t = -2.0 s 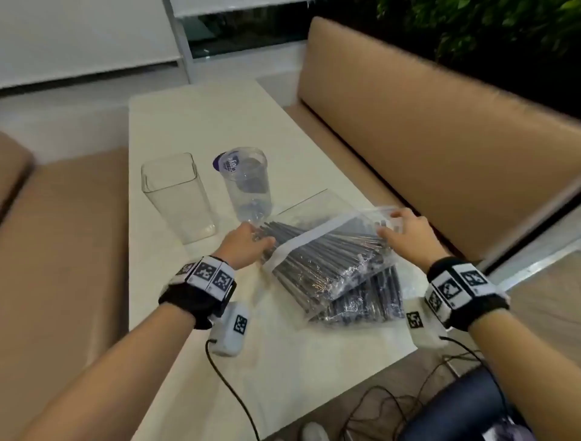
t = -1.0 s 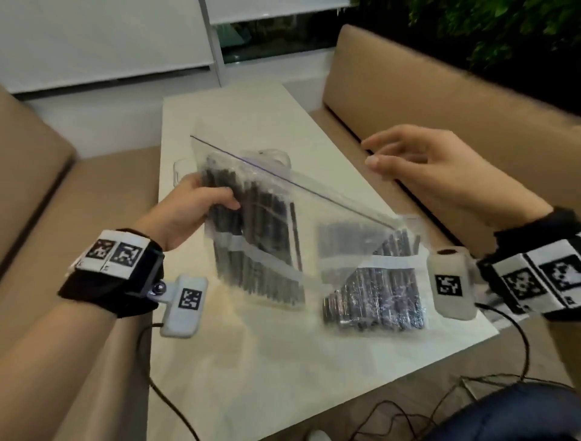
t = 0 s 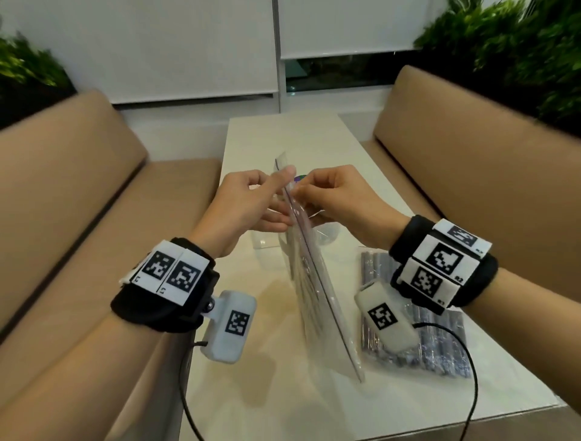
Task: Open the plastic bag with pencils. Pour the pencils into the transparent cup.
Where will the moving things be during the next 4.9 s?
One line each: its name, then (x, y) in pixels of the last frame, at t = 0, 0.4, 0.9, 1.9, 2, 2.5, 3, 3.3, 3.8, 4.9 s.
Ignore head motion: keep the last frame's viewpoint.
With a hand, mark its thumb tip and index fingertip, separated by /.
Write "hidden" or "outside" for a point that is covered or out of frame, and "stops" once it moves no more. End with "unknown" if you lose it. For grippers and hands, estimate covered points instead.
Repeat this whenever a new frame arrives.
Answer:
clear zip plastic bag: (316, 277) (312, 285) (299, 286) (293, 266) (296, 256) (301, 275) (290, 271) (290, 279) (295, 299) (304, 108)
bundle of thin black pencils: (307, 268) (312, 276) (300, 281) (291, 268) (291, 261) (304, 289) (301, 283) (286, 279) (278, 284) (302, 100)
left hand: (294, 170)/(287, 193) (273, 192)/(281, 205) (269, 205)/(274, 194) (205, 252)/(249, 194) (205, 262)/(253, 188) (234, 283)/(284, 237) (239, 307)/(250, 225) (262, 320)/(259, 237) (280, 271)/(273, 257) (296, 143)/(300, 124)
right hand: (296, 192)/(293, 204) (286, 191)/(286, 206) (303, 196)/(312, 203) (375, 205)/(359, 192) (366, 207)/(342, 202) (333, 272)/(319, 225) (343, 253)/(331, 267) (333, 255)/(324, 251) (314, 259)/(298, 242) (356, 109)/(354, 105)

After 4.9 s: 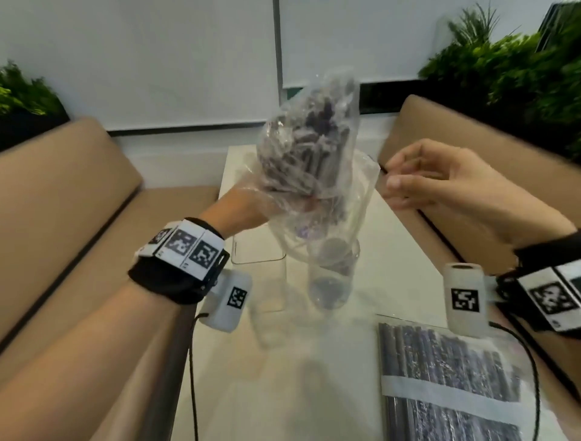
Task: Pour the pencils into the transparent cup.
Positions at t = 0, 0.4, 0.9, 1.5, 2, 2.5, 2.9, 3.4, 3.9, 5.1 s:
clear zip plastic bag: (313, 164) (333, 155) (341, 153) (336, 158) (342, 141) (342, 143) (348, 143) (343, 136) (358, 148) (336, 161)
bundle of thin black pencils: (310, 155) (334, 162) (341, 170) (336, 196) (335, 208) (334, 210) (338, 211) (340, 215) (343, 226) (339, 245)
left hand: (303, 206)/(307, 183) (339, 181)/(331, 172) (338, 178)/(320, 185) (336, 229)/(319, 176) (335, 177)/(323, 165) (326, 174)/(305, 160) (323, 185)/(312, 167) (319, 171)/(304, 155) (331, 194)/(327, 191) (297, 179)/(289, 175)
right hand: (389, 184)/(381, 169) (329, 208)/(334, 175) (333, 197)/(343, 173) (332, 199)/(345, 181) (343, 171)/(348, 163) (346, 166)/(344, 161) (357, 161)/(355, 158) (362, 149)/(358, 164) (369, 151)/(373, 166) (380, 171)/(386, 163)

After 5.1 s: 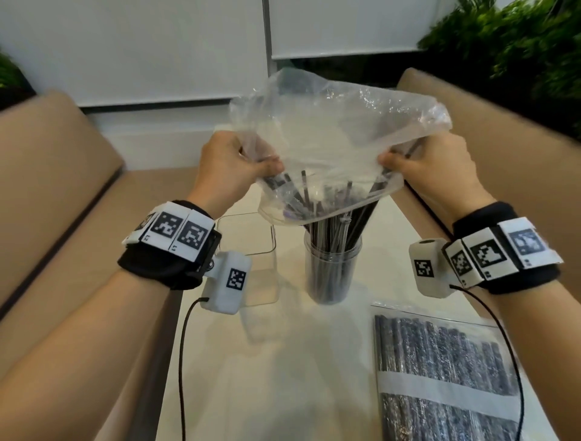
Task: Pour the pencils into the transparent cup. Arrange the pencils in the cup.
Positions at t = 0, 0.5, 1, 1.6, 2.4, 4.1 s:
clear zip plastic bag: (331, 141) (325, 148) (323, 137) (332, 138) (341, 115) (311, 398)
left hand: (287, 162)/(276, 158) (268, 157)/(263, 152) (275, 146)/(270, 148) (274, 148)/(270, 140) (266, 118)/(245, 98) unknown
right hand: (382, 152)/(388, 143) (402, 130)/(402, 129) (416, 111)/(416, 98) (425, 85)/(410, 95) (467, 69)/(455, 56) unknown

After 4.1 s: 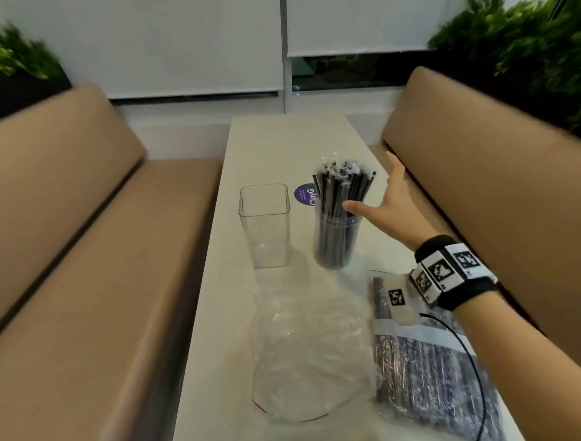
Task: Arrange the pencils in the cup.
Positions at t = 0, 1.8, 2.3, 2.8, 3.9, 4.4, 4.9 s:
bundle of thick dark wrapped pencils: (427, 355) (427, 355) (427, 355) (427, 355) (427, 355) (427, 355) (412, 342)

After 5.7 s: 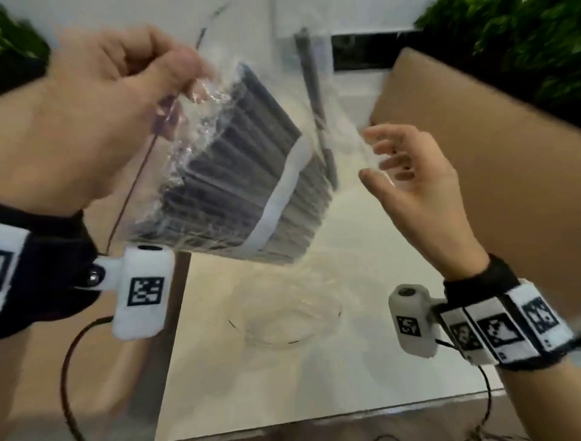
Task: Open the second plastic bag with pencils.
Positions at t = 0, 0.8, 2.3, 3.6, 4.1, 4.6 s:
clear zip plastic bag with white stripe: (250, 164) (253, 260) (262, 268) (268, 245) (260, 254) (261, 270)
bundle of thick dark wrapped pencils: (245, 177) (248, 274) (259, 287) (263, 263) (262, 272) (254, 271)
left hand: (202, 48)/(217, 74) (251, 220)/(254, 213) (256, 216)/(253, 221) (195, 210)/(214, 194) (202, 272)/(208, 194) (201, 299)/(212, 211)
right hand: (365, 170)/(366, 137) (237, 211)/(239, 206) (261, 225)/(254, 219) (287, 231)/(287, 192) (298, 223)/(276, 228) (299, 232)/(290, 223)

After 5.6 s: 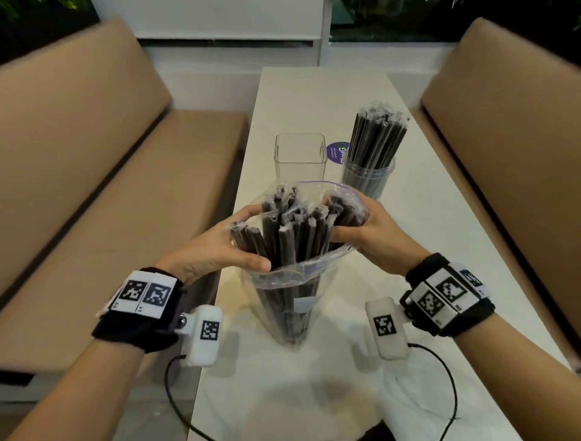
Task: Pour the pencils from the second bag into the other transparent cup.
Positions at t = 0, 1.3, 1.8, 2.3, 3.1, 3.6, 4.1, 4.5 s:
clear zip plastic bag with white stripe: (295, 268) (306, 184) (305, 120) (303, 59) (298, 73) (302, 75) (297, 73) (296, 70)
bundle of thick dark wrapped pencils: (292, 259) (305, 179) (306, 118) (308, 60) (303, 78) (309, 79) (301, 99) (302, 153)
right hand: (324, 236)/(316, 196) (308, 158)/(352, 110) (351, 67)/(321, 118) (303, 90)/(322, 42) (300, 69)/(310, 53) (302, 53)/(311, 51) (299, 41)/(312, 46) (314, 43)/(331, 43)

